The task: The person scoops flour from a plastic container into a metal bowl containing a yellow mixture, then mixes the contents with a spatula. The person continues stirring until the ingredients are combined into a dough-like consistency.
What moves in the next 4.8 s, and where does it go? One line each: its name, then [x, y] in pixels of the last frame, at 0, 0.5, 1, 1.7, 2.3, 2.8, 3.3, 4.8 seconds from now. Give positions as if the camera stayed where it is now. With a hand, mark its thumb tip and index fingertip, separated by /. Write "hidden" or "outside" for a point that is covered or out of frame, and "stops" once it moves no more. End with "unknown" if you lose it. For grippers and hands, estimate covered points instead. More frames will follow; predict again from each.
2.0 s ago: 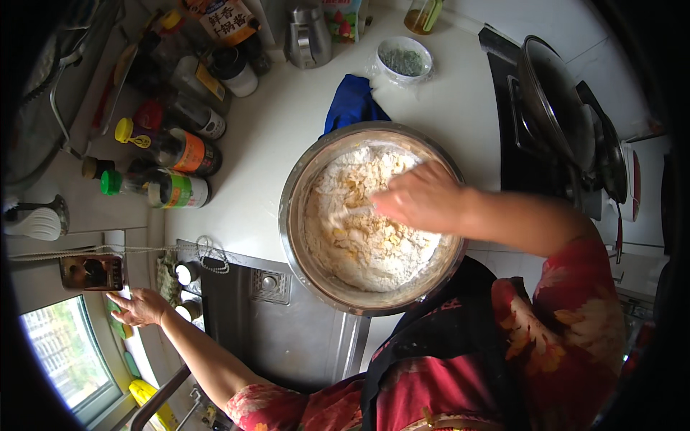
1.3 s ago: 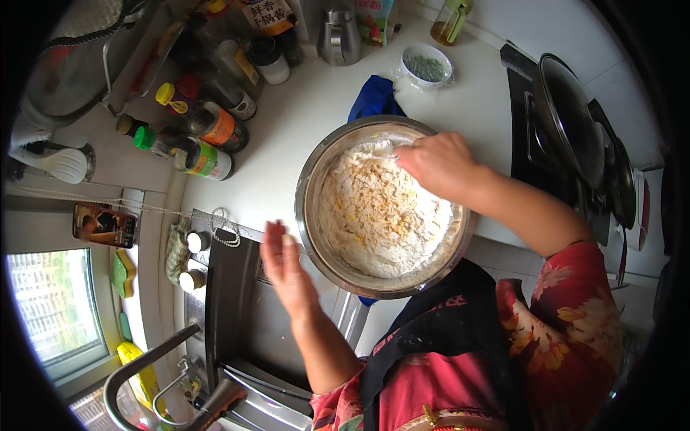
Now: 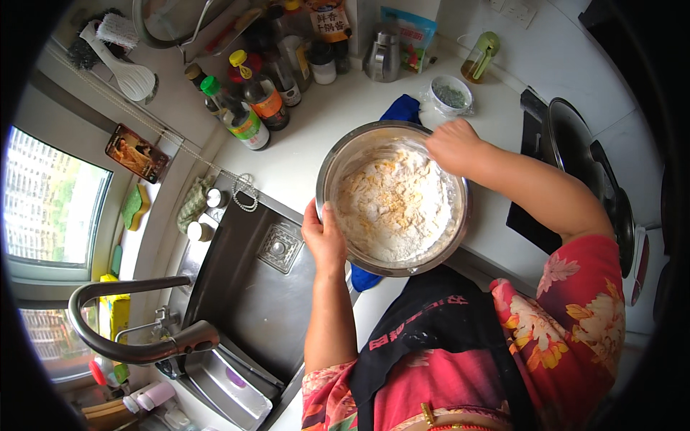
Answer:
teal-handled spatula: [427, 154] [430, 219] [390, 173] [415, 224] [436, 171] [400, 223] [441, 180] [376, 152]
right hand: [439, 153]/[444, 155] [440, 215]/[448, 214] [396, 169]/[407, 171] [421, 222]/[429, 221] [449, 169]/[450, 170] [408, 218]/[417, 220] [444, 180]/[453, 182] [389, 152]/[399, 158]

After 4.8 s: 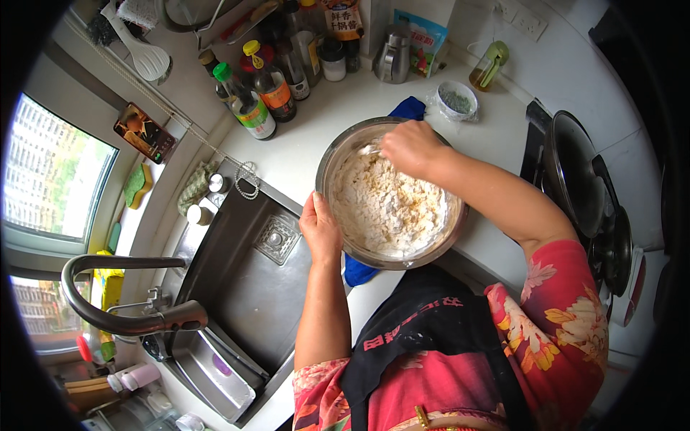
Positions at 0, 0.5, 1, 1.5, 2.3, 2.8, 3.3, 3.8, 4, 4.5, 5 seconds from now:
teal-handled spatula: [377, 150] [381, 192] [435, 199] [396, 174] [428, 175] [389, 185] [381, 139] [450, 186] [421, 151] [452, 196] [422, 217]
left hand: [318, 194]/[327, 190] [327, 193]/[326, 188] [326, 195]/[322, 188] [330, 199]/[322, 189] [331, 199]/[322, 188] [330, 200]/[320, 188] [333, 202]/[322, 188] [334, 201]/[323, 186] [335, 202]/[325, 187] [334, 199]/[326, 186] [337, 207]/[324, 196]
right hand: [390, 151]/[399, 157] [388, 189]/[397, 189] [438, 198]/[444, 199] [405, 170]/[413, 175] [435, 178]/[441, 183] [397, 183]/[400, 185] [399, 138]/[398, 139] [464, 182]/[464, 182] [447, 153]/[444, 156] [473, 203]/[472, 203] [434, 214]/[426, 215]

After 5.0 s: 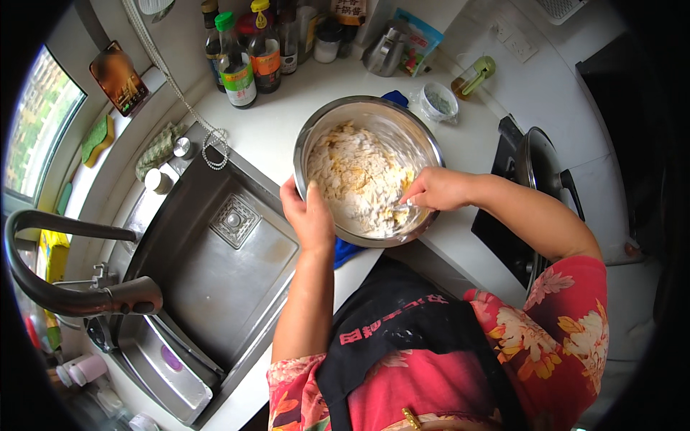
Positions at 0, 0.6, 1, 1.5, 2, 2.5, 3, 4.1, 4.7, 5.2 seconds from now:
teal-handled spatula: [401, 205] [407, 146] [422, 206] [396, 200] [373, 141] [419, 191] [390, 203] [393, 124] [435, 160] [401, 121]
left hand: [313, 185]/[300, 172] [306, 150]/[298, 155] [310, 160]/[307, 169] [297, 189]/[310, 198] [297, 165]/[296, 176] [301, 164]/[300, 174] [298, 162]/[305, 180] [304, 160]/[309, 180] stops
right hand: [414, 202]/[404, 203] [427, 153]/[423, 153] [440, 208]/[436, 213] [409, 203]/[400, 203] [399, 148]/[388, 144] [431, 192]/[429, 194] [403, 205]/[393, 205] [426, 130]/[418, 129] [453, 169]/[451, 169] [427, 126]/[421, 125]

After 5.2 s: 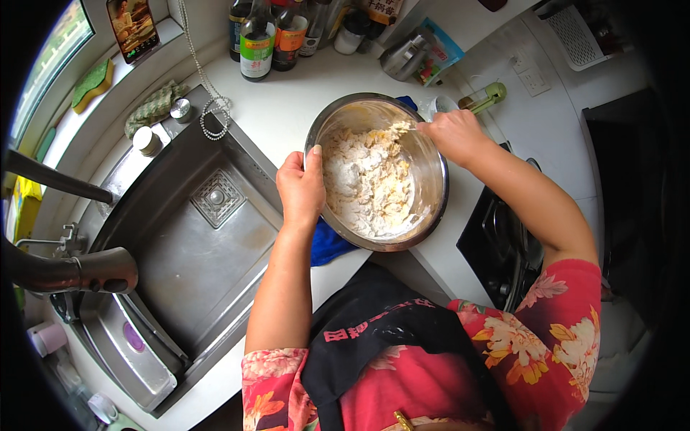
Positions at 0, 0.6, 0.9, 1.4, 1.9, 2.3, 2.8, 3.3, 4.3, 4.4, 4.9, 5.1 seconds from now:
teal-handled spatula: [413, 127] [427, 162] [425, 206] [431, 171] [418, 148] [432, 178] [428, 189] [422, 195] [400, 219] [396, 218] [378, 152] [404, 160]
left hand: [315, 149]/[313, 172] [314, 149]/[313, 174] [313, 148]/[312, 174] [312, 152]/[315, 177] [328, 223]/[330, 232] [304, 163]/[296, 167] [309, 167]/[302, 167] [308, 176]/[304, 170] [310, 171]/[309, 176] [310, 171]/[309, 176] [305, 178]/[303, 177] [305, 178]/[302, 178]
right hand: [438, 137]/[432, 135] [448, 172]/[442, 171] [448, 204]/[444, 203] [447, 186]/[441, 186] [448, 158]/[441, 158] [456, 180]/[455, 180] [450, 190]/[444, 192] [448, 200]/[441, 201] [424, 221]/[415, 221] [419, 220]/[410, 220] [403, 161]/[397, 160] [422, 167]/[419, 165]

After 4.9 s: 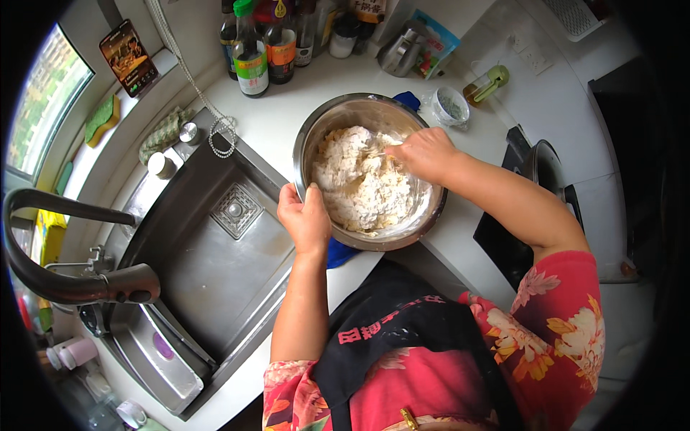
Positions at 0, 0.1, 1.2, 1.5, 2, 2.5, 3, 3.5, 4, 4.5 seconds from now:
teal-handled spatula: [383, 152] [411, 157] [403, 145] [400, 210] [384, 150] [374, 160] [387, 185] [377, 156] [367, 163] [362, 159]
right hand: [408, 159]/[403, 158] [428, 163]/[426, 161] [421, 159]/[419, 159] [418, 206]/[415, 209] [394, 149]/[386, 151] [383, 161]/[379, 162] [379, 184]/[377, 185] [367, 157]/[369, 164] [356, 164]/[356, 165] [354, 156]/[353, 159]

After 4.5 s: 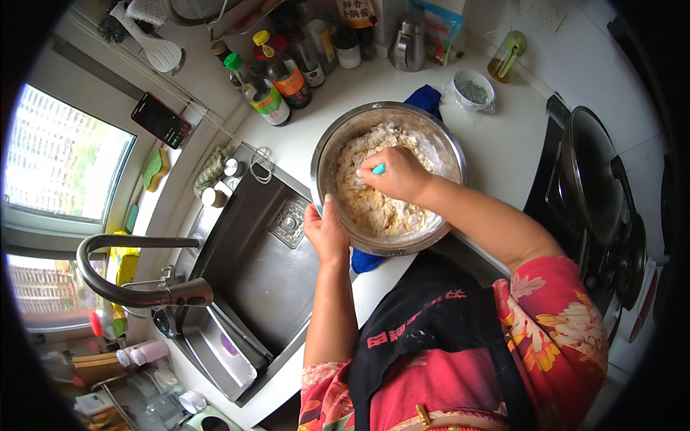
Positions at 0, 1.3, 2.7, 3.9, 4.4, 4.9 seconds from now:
teal-handled spatula: [374, 170] [418, 149] [398, 158] [379, 172] [390, 202] [429, 130]
right hand: [365, 169]/[368, 171] [405, 151]/[407, 151] [387, 156]/[392, 156] [367, 174]/[376, 171] [379, 208]/[382, 205] [416, 138]/[419, 137]

